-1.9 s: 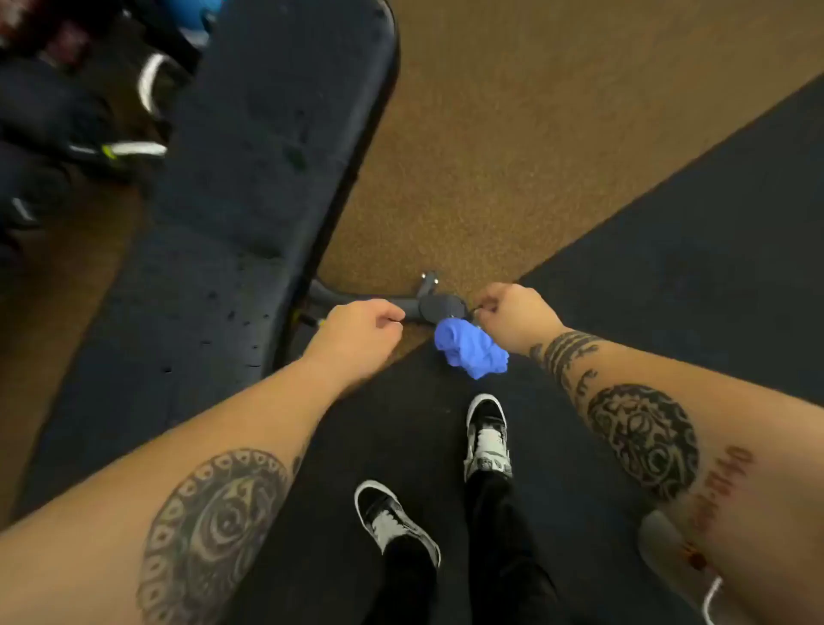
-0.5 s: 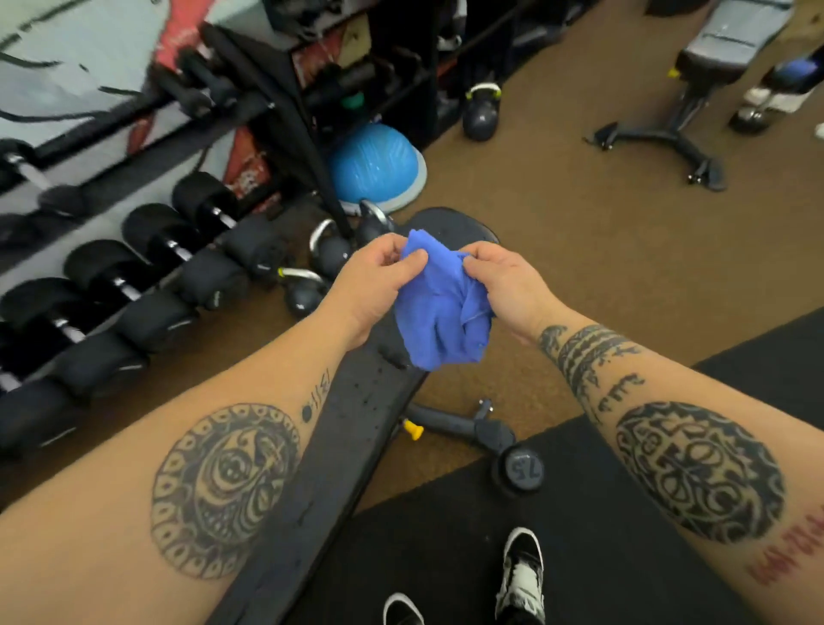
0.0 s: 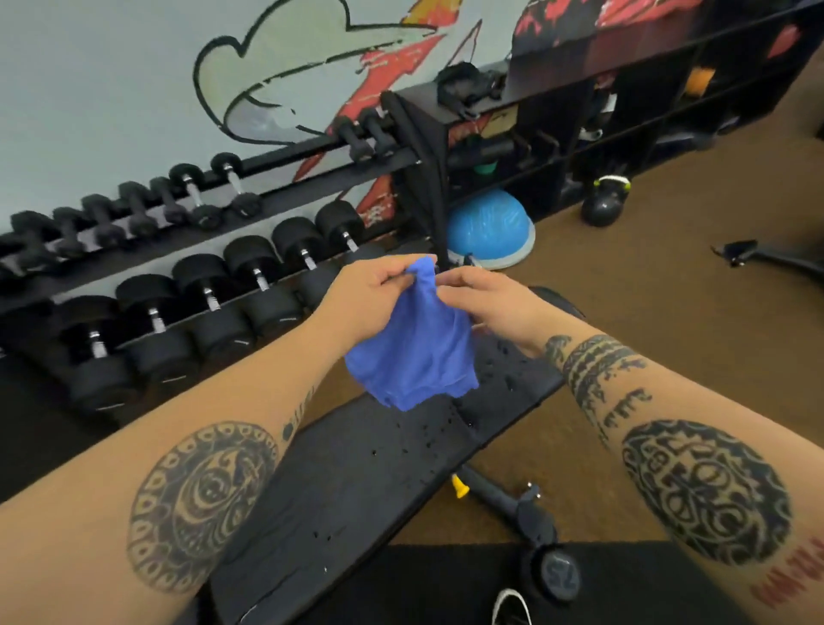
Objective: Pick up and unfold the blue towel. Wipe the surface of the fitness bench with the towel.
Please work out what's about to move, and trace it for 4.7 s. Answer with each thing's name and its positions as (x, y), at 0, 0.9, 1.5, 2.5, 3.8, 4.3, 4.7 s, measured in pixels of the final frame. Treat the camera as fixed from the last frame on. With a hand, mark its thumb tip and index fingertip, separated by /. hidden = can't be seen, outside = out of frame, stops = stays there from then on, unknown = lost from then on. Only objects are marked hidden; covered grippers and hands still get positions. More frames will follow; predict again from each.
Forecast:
blue towel: (415, 343) (426, 319) (467, 313) (539, 337) (589, 360) (638, 326) (584, 329)
left hand: (410, 275)/(430, 261) (387, 227)/(403, 212) (415, 279)/(427, 294) (522, 315)/(509, 332) (580, 334)/(576, 341) (530, 308)/(528, 302) (509, 338)/(484, 311)
right hand: (437, 293)/(427, 291) (471, 291)/(463, 308) (491, 261)/(479, 261) (566, 281)/(591, 301) (601, 323)/(576, 352) (622, 326)/(643, 322) (577, 326)/(600, 317)

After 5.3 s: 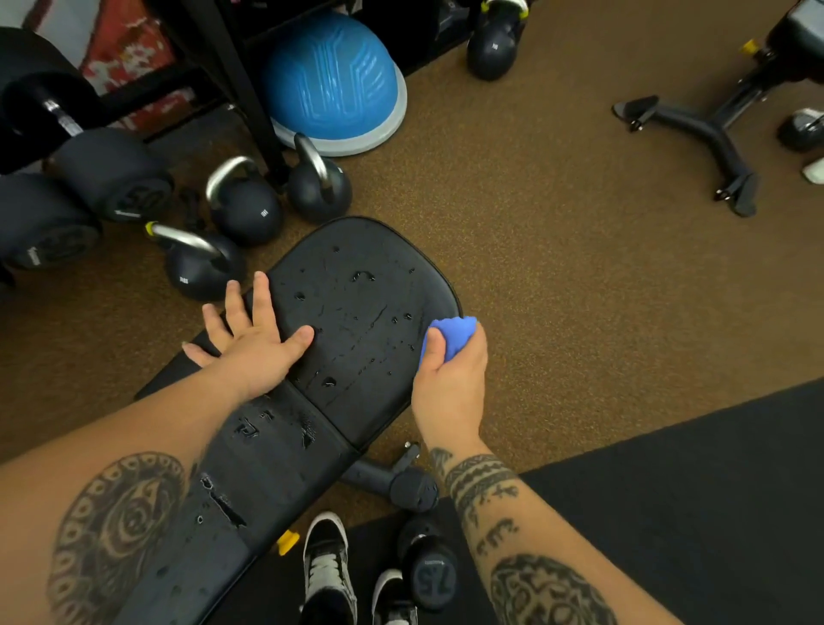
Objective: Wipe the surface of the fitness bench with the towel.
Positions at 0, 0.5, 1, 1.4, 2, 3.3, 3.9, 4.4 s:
blue towel: (451, 336) (352, 205) (328, 223) (449, 314) (406, 269) (372, 257) (298, 240) (372, 361)
left hand: (311, 328)/(260, 274) (311, 327)/(259, 274) (310, 331)/(258, 274) (312, 331)/(258, 274) (310, 330)/(259, 274) (236, 314)/(231, 308) (221, 324)/(230, 309) (218, 323)/(223, 305)
right hand: (433, 332)/(473, 319) (342, 204)/(369, 209) (323, 228)/(336, 213) (443, 320)/(472, 297) (379, 287)/(403, 247) (318, 280)/(356, 241) (258, 268)/(279, 245) (351, 408)/(344, 368)

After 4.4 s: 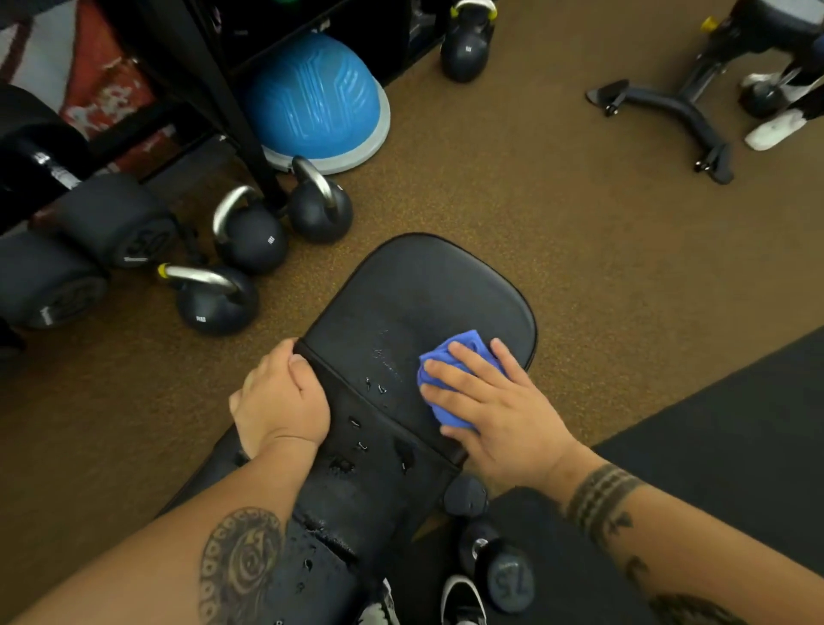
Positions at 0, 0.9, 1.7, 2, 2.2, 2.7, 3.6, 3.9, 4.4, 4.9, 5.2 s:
blue towel: (457, 375) (381, 243) (441, 412) (435, 482) (352, 527) (312, 447) (290, 359) (228, 431) (253, 397) (314, 462) (436, 477)
left hand: (292, 359)/(287, 340) (295, 357)/(290, 339) (290, 356)/(284, 332) (365, 442)/(378, 420) (350, 502)/(343, 471) (332, 449)/(292, 417) (281, 343)/(282, 351) (211, 414)/(216, 411) (245, 396)/(240, 386) (292, 449)/(293, 437) (298, 516)/(304, 482)
right hand: (447, 425)/(428, 386) (341, 276)/(360, 236) (422, 451)/(412, 415) (457, 424)/(416, 423) (415, 488)/(333, 508) (416, 366)/(436, 314) (417, 363)/(439, 313) (417, 362)/(439, 313) (416, 364)/(437, 314) (390, 415)/(396, 362) (423, 482)/(436, 416)

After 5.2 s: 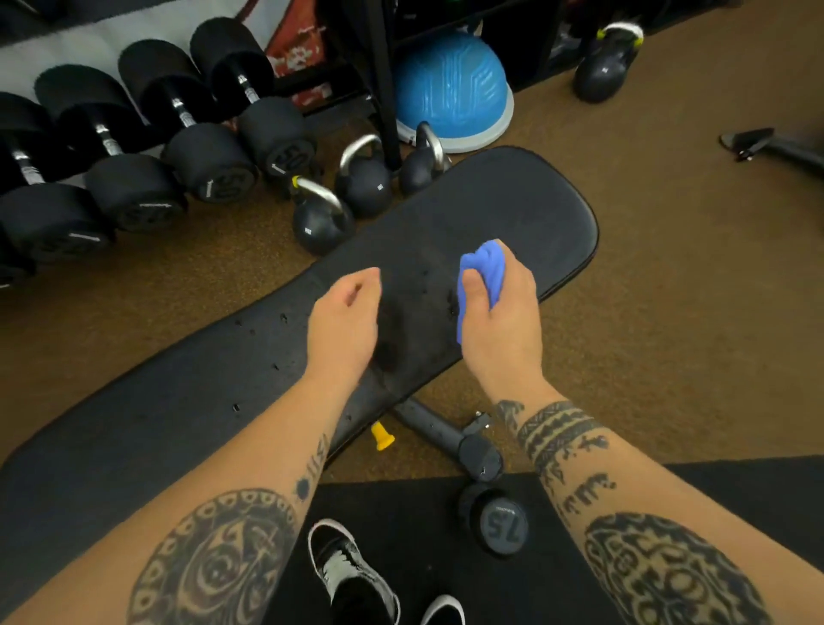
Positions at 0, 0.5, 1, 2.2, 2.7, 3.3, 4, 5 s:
blue towel: (480, 283) (427, 270) (446, 304) (429, 364) (422, 407) (407, 396) (348, 283) (407, 314)
left hand: (373, 273)/(380, 267) (356, 344)/(322, 301) (356, 344)/(323, 301) (356, 343)/(323, 303) (357, 344)/(323, 305) (353, 341)/(319, 302) (292, 345)/(276, 283) (288, 343)/(274, 280)
right hand: (471, 271)/(494, 241) (398, 289)/(414, 251) (443, 329)/(436, 296) (431, 407)/(403, 379) (419, 434)/(409, 395) (391, 392)/(419, 376) (320, 320)/(332, 277) (382, 344)/(399, 309)

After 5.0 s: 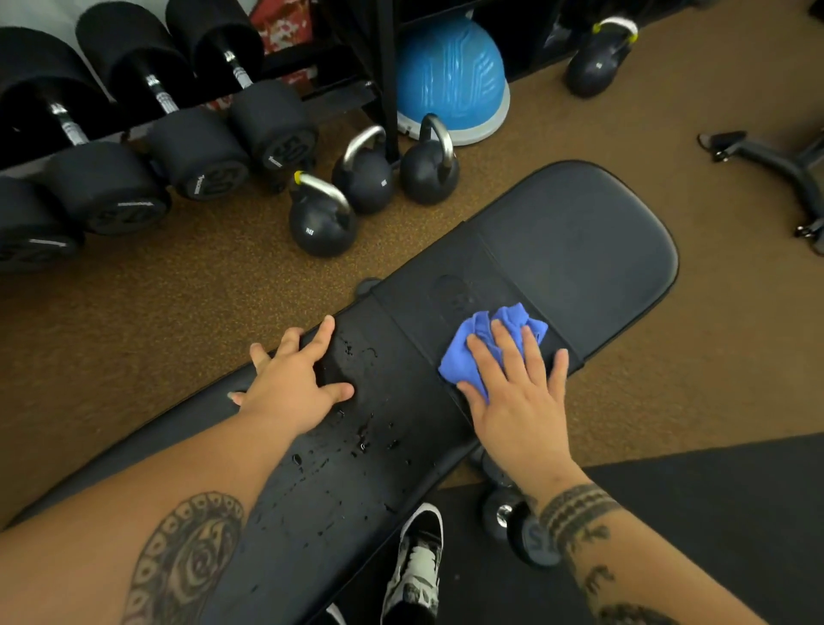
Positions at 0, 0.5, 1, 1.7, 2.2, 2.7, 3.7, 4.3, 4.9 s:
blue towel: (489, 348) (436, 266) (354, 372) (352, 288) (353, 296) (217, 366) (170, 410) (283, 453) (426, 434)
left hand: (350, 382)/(329, 310) (352, 383)/(328, 312) (275, 328)/(293, 319) (359, 283)/(342, 286) (358, 300)/(356, 285) (221, 368)/(221, 364) (179, 393)/(188, 392) (277, 421)/(284, 418) (295, 385)/(270, 340)
right hand: (465, 384)/(476, 342) (406, 304)/(415, 262) (371, 343)/(364, 333) (427, 305)/(442, 262) (429, 307)/(440, 263) (426, 307)/(444, 266) (412, 350)/(446, 314) (305, 439)/(323, 403) (389, 436)/(423, 401)

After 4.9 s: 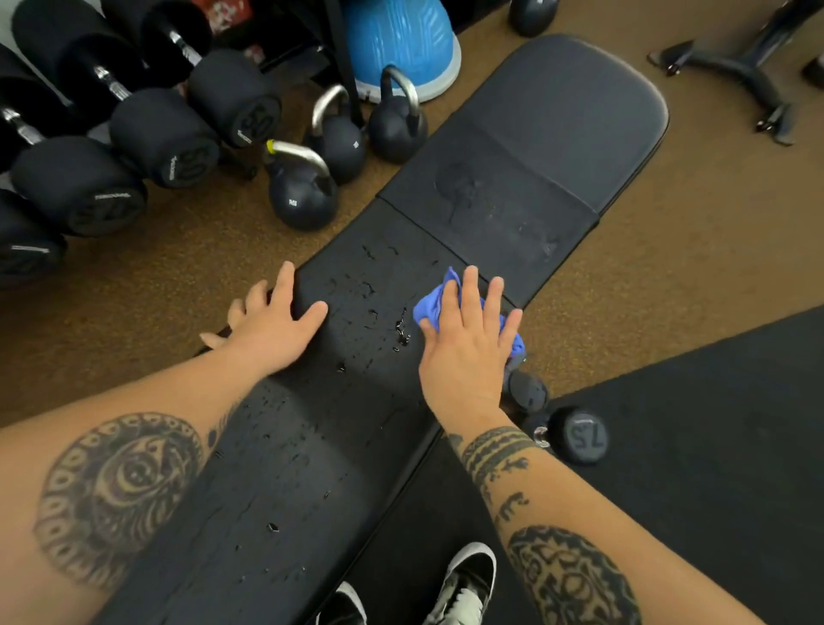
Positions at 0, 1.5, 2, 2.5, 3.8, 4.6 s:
blue towel: (463, 314) (412, 290) (526, 325) (461, 397) (368, 500) (257, 571)
left hand: (323, 298)/(287, 265) (291, 277)/(292, 265) (454, 320)/(408, 249) (451, 322)/(410, 249) (216, 554)/(174, 516) (184, 573)/(165, 520)
right hand: (427, 323)/(453, 286) (386, 316)/(382, 269) (540, 305)/(535, 304) (459, 394)/(461, 384) (379, 533)/(328, 509) (260, 583)/(238, 555)

